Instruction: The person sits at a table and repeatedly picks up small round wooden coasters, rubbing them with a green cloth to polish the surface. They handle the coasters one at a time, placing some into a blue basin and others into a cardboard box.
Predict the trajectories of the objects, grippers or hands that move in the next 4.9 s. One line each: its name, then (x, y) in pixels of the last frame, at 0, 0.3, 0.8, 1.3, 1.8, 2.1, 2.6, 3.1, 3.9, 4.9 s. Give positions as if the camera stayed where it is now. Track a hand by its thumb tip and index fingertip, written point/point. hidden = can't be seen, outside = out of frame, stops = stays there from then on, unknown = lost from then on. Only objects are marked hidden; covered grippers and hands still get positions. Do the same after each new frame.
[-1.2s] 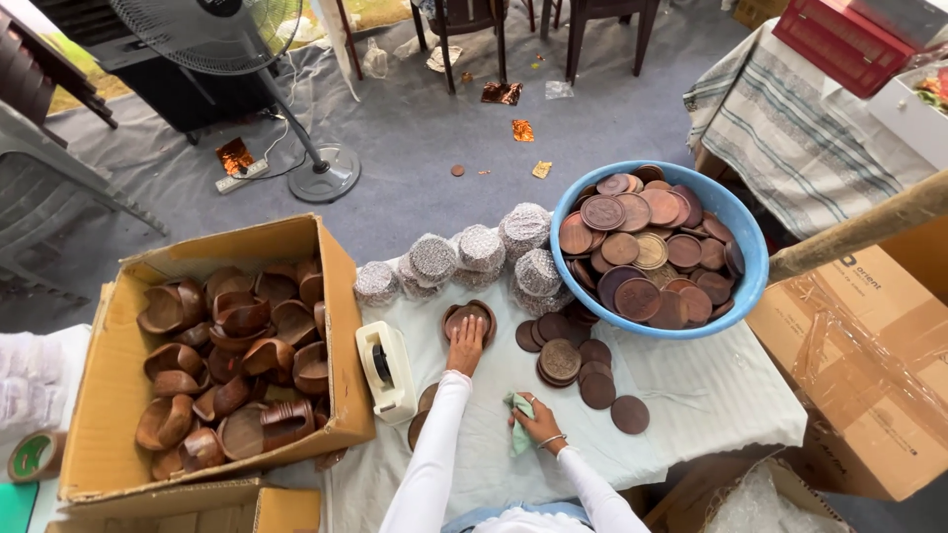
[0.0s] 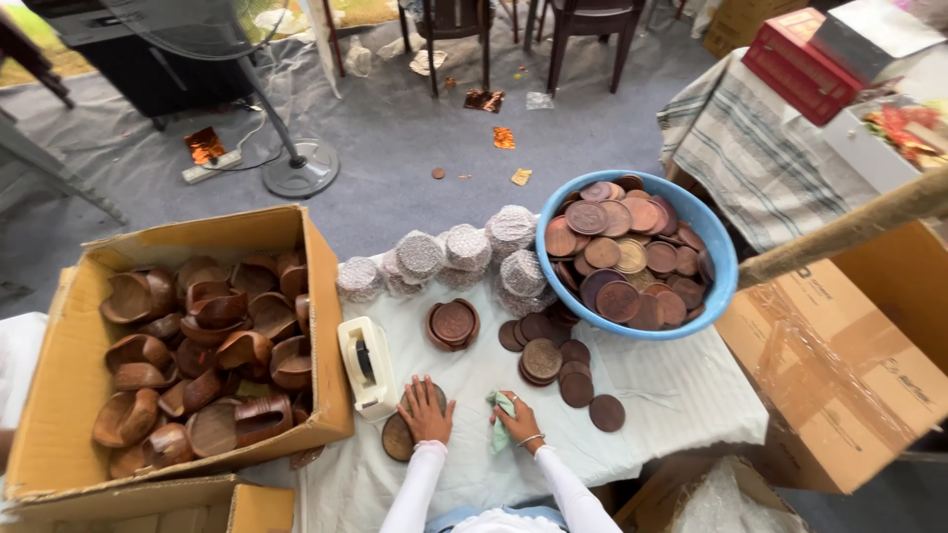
green cloth: (501, 420) (502, 413) (492, 415) (519, 369) (474, 375) (477, 373) (479, 370) (480, 380) (464, 368) (464, 385)
round brown wooden coaster: (427, 400) (429, 393) (459, 379) (482, 380) (471, 391) (475, 381) (488, 375) (489, 377) (487, 380) (482, 383)
left hand: (455, 398)/(425, 372) (455, 395)/(431, 366) (479, 391)/(468, 356) (491, 412)/(466, 372) (476, 415)/(446, 387) (479, 414)/(450, 384) (468, 412)/(454, 385) (442, 374)/(455, 366) (438, 388)/(468, 372) (430, 392)/(458, 369)
right hand: (495, 406)/(495, 393) (497, 400)/(497, 388) (486, 398)/(488, 390) (509, 370)/(517, 351) (459, 399)/(460, 366) (477, 398)/(457, 374) (464, 405)/(470, 363) (467, 395)/(478, 365) (457, 385)/(454, 361) (458, 402)/(442, 383)

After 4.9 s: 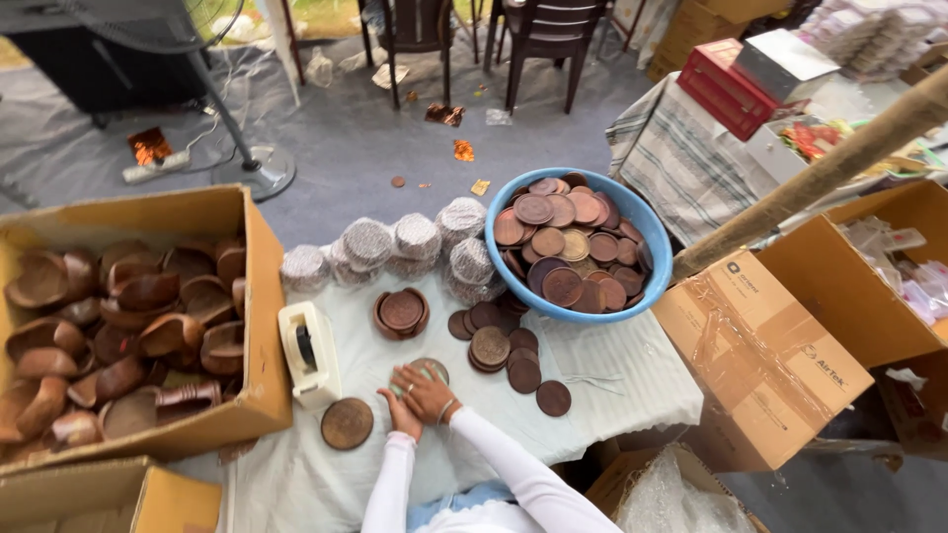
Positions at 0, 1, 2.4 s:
right hand: (403, 397)/(387, 377) (402, 374)/(396, 351) (401, 388)/(387, 368)

